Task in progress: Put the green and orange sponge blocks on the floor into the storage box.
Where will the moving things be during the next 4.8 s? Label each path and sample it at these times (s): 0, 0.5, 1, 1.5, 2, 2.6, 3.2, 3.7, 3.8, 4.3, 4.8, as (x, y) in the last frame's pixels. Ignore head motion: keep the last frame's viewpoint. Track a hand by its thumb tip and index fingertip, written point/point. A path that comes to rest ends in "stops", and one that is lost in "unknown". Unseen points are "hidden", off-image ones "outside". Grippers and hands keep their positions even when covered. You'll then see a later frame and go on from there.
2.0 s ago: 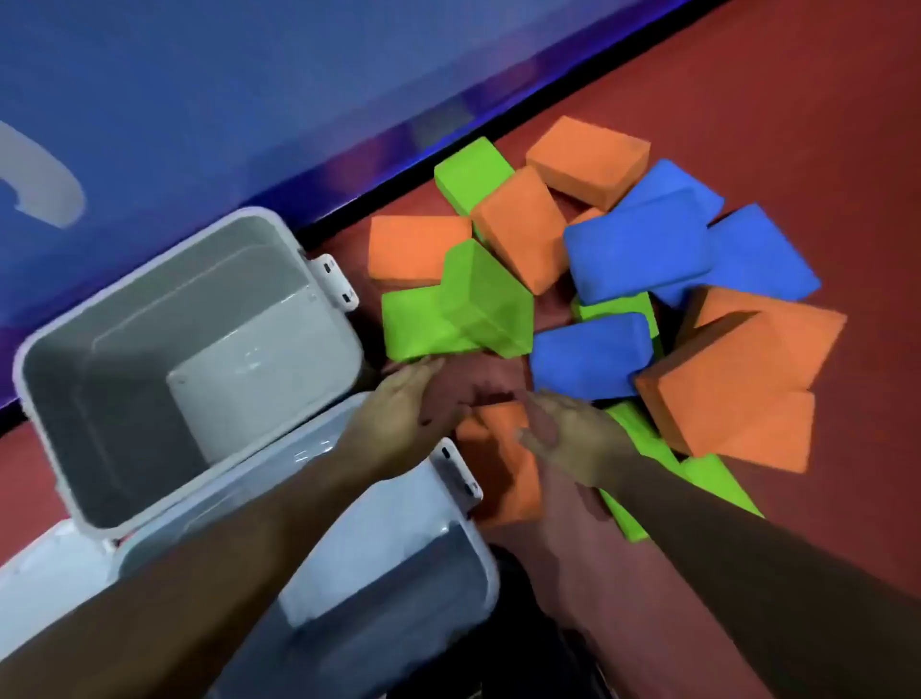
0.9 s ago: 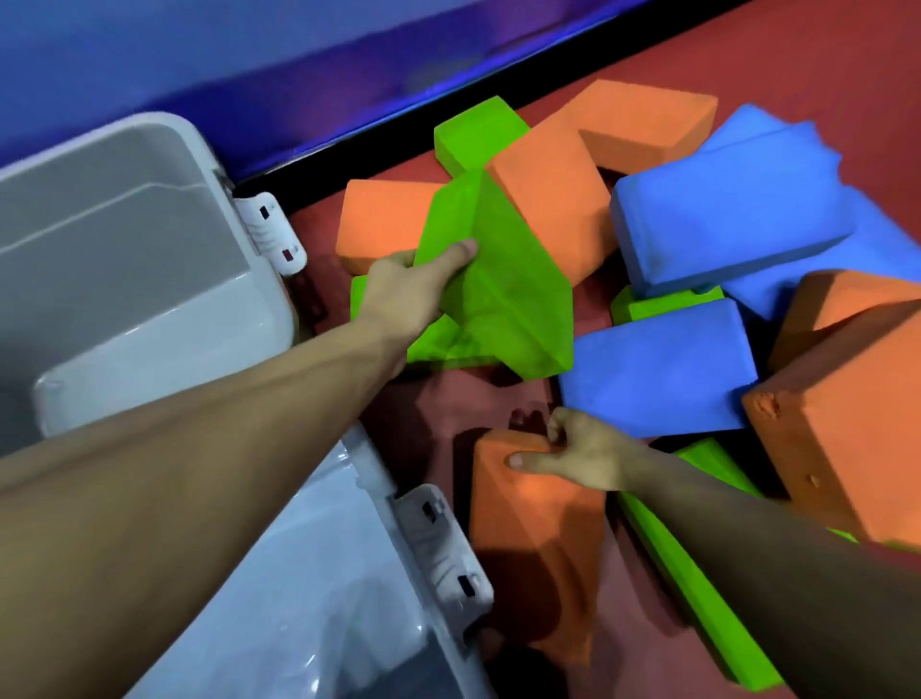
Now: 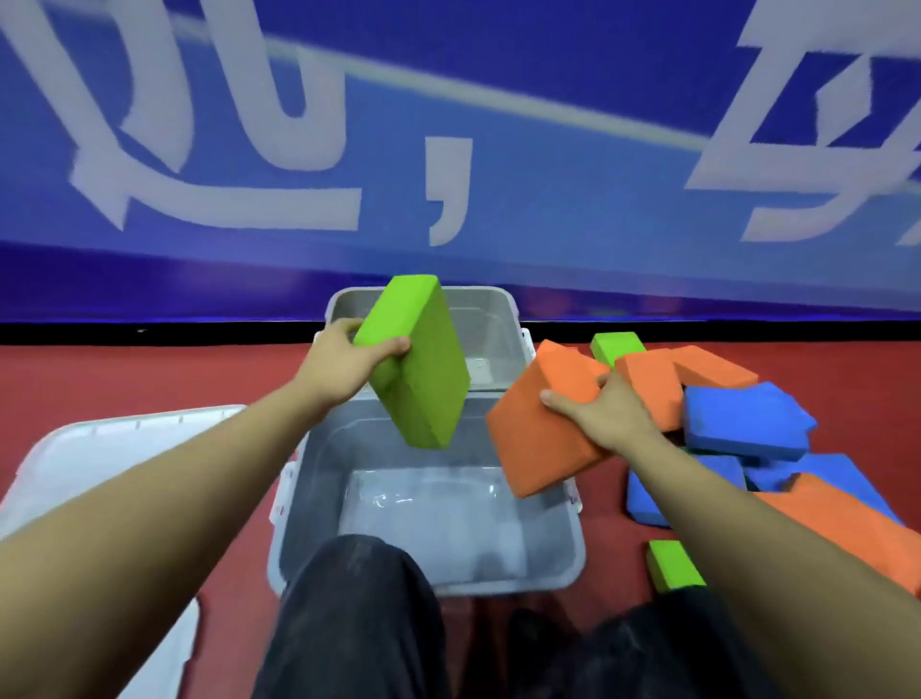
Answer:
green sponge block: (417, 357) (364, 477) (355, 527) (372, 525) stops
orange sponge block: (547, 419) (438, 489) (427, 513) (433, 524) stops
orange sponge block: (835, 526) (835, 526) (835, 526) (835, 526) (835, 526) (804, 537) (761, 493) (632, 383) (593, 371) (433, 414) (454, 438)
green sponge block: (673, 566) (673, 566) (673, 566) (673, 566) (673, 566) (719, 616) (686, 607) (706, 506) (697, 473) (573, 425) (536, 505)
left hand: (413, 342)/(389, 340) (370, 473)/(337, 457) (373, 500)/(340, 483) (499, 435)/(472, 413) (696, 490)/(654, 460) (787, 527)/(740, 530) (736, 476)/(718, 489) (623, 365)/(602, 373) (587, 348)/(561, 350) (443, 392)/(418, 363) (464, 429)/(447, 390)
right hand: (536, 391)/(588, 385) (420, 482)/(467, 462) (433, 496)/(459, 485) (536, 451)/(552, 429) (757, 513)/(784, 505) (777, 599)/(805, 621) (733, 594)/(747, 646) (731, 482)/(757, 517) (712, 447)/(737, 479) (558, 384)/(594, 378) (509, 447)/(547, 448)

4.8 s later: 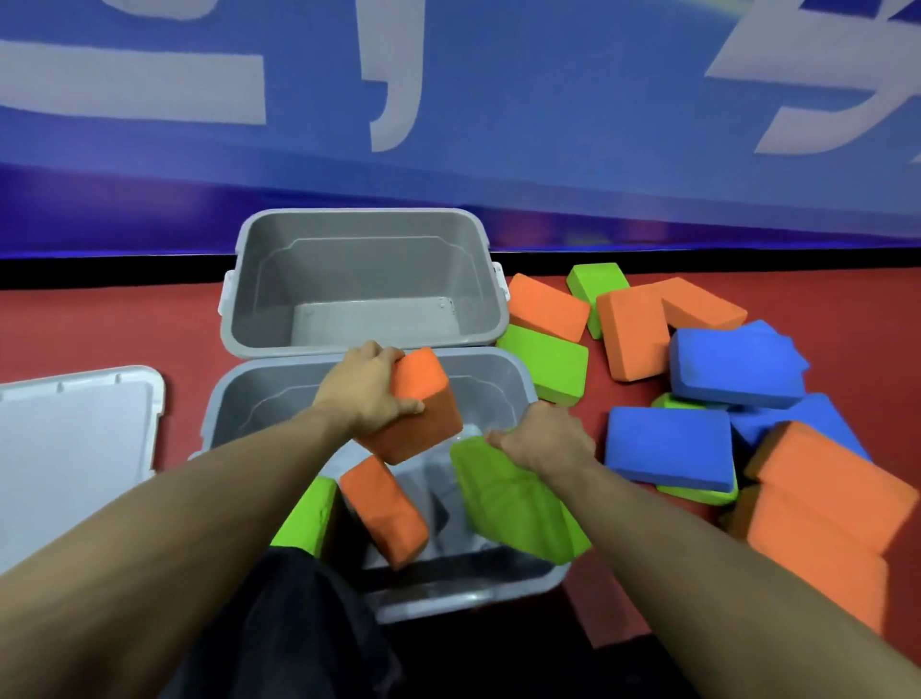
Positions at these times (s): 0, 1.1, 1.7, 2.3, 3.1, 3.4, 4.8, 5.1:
orange sponge block: (413, 405) (440, 441) stops
green sponge block: (518, 500) (488, 514) stops
blue sponge block: (669, 447) (669, 447) (669, 447) (680, 429) (659, 440) (650, 431) (272, 346) (260, 407)
orange sponge block: (813, 555) (813, 555) (813, 555) (813, 555) (813, 562) (824, 557) (417, 354) (416, 353)
left hand: (424, 408)/(401, 354) (575, 427)/(556, 389) (723, 482)/(695, 452) (717, 460)/(668, 423) (674, 482)/(675, 434) (657, 461)/(648, 422) (259, 339)/(267, 310) (246, 395)/(253, 368)
right hand: (484, 430)/(530, 425) (613, 436)/(629, 411) (754, 506)/(764, 503) (733, 460)/(697, 468) (740, 527)/(805, 530) (783, 535)/(831, 545) (417, 351)/(427, 332) (419, 339)/(421, 326)

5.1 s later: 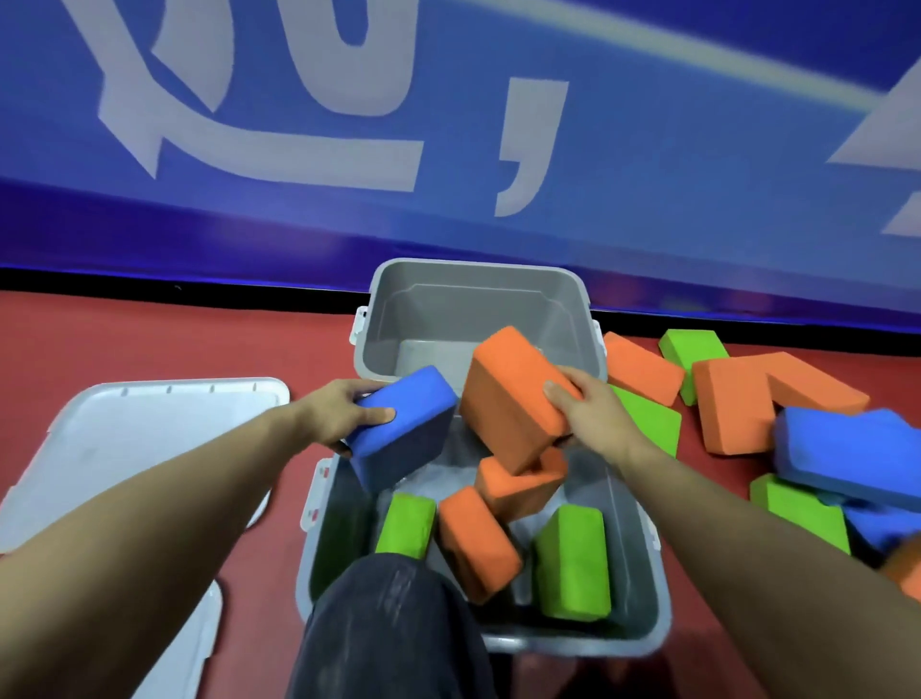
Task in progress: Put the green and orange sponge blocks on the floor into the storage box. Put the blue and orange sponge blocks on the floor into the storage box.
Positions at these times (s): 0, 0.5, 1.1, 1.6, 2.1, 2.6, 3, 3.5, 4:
blue sponge block: (401, 427) (406, 469) (423, 468) stops
orange sponge block: (517, 398) (484, 410) (496, 441) (484, 444) (486, 447) (458, 424) stops
left hand: (393, 415)/(397, 393) (380, 431)/(352, 409) (433, 429)/(412, 414) (466, 437)/(462, 417) (500, 409)/(487, 394) (714, 470)/(680, 441) (849, 572)/(810, 547) outside outside
right hand: (543, 385)/(542, 375) (504, 387)/(488, 375) (517, 420)/(528, 389) (509, 425)/(512, 402) (537, 427)/(542, 398) (764, 510)/(780, 483) (911, 637)/outside outside outside

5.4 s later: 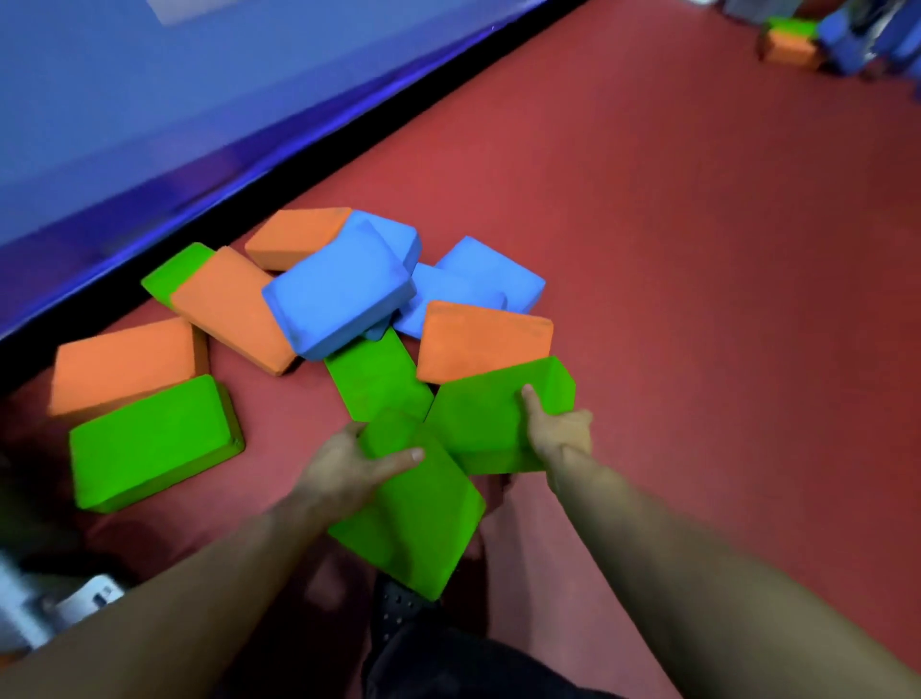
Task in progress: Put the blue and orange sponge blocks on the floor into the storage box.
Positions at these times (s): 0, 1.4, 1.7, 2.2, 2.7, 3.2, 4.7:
green sponge block: (409, 503) outside outside outside stops
green sponge block: (498, 417) outside outside outside outside stops
orange sponge block: (484, 340) (484, 340) (484, 340) (484, 340) (484, 340) (484, 340) (498, 363)
left hand: (426, 455)/(381, 439) outside outside outside outside (226, 511)/(266, 467) (396, 415)/(391, 437)
right hand: (530, 385)/(567, 421) outside outside outside outside (329, 523)/(401, 441) (446, 366)/(468, 326)

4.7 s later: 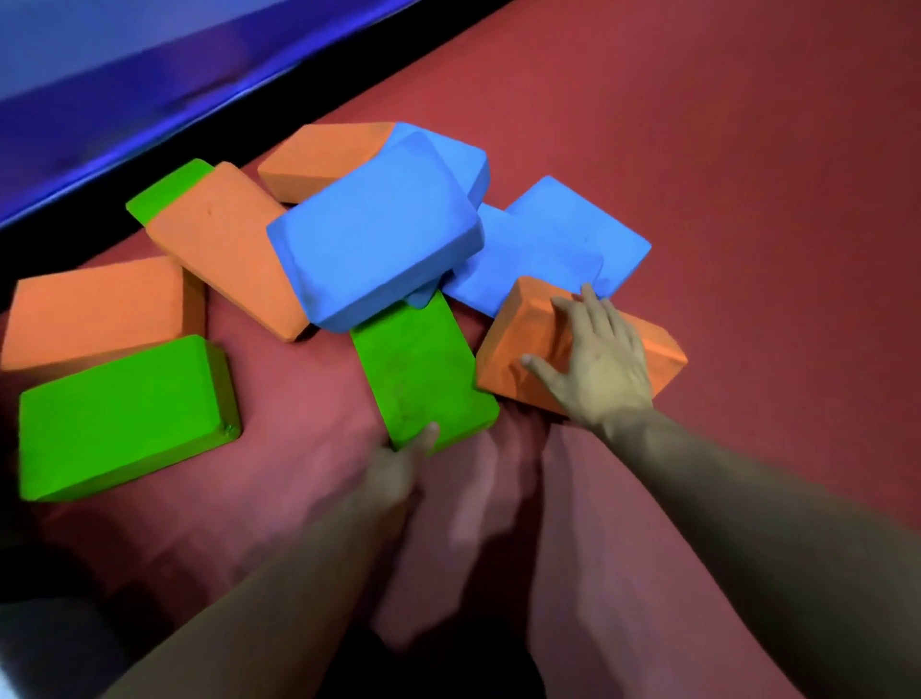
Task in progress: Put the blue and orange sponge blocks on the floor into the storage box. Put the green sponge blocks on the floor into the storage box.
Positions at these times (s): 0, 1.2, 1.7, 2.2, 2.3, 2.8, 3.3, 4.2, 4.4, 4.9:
green sponge block: (423, 370) (361, 449) hidden hidden hidden hidden hidden hidden hidden hidden
orange sponge block: (573, 350) (542, 397) (244, 482) outside outside hidden hidden hidden hidden hidden
left hand: (441, 419)/(429, 440) (317, 416)/(279, 463) unknown
right hand: (522, 359)/(557, 303) (551, 397)/(600, 372) unknown

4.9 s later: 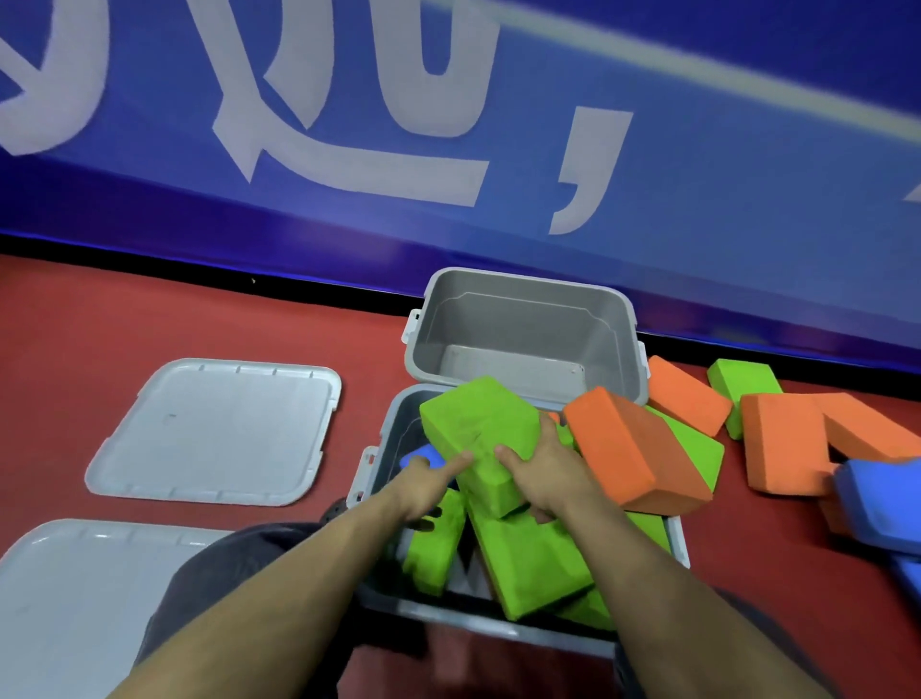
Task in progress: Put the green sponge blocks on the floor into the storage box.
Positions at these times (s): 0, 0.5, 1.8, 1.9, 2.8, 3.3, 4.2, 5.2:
blue sponge block: (422, 460) (422, 460) (422, 460) (422, 460) (422, 460) (422, 460) (453, 460) (448, 453)
green sponge block: (484, 440) (491, 440) (560, 382) (543, 405) (511, 423) (524, 422) stops
left hand: (469, 450)/(437, 473) (478, 432)/(464, 448) (493, 384)/(517, 404) (473, 393)/(490, 419) (442, 407)/(446, 421) (416, 429)/(407, 453) (449, 467)/(433, 438) (453, 457)/(426, 429)
right hand: (496, 446)/(543, 412) (522, 440)/(553, 443) (605, 394)/(622, 389) (566, 412)/(593, 388) (493, 441)/(524, 398) (424, 498)/(448, 492) (408, 497)/(442, 523) (418, 536)/(431, 537)

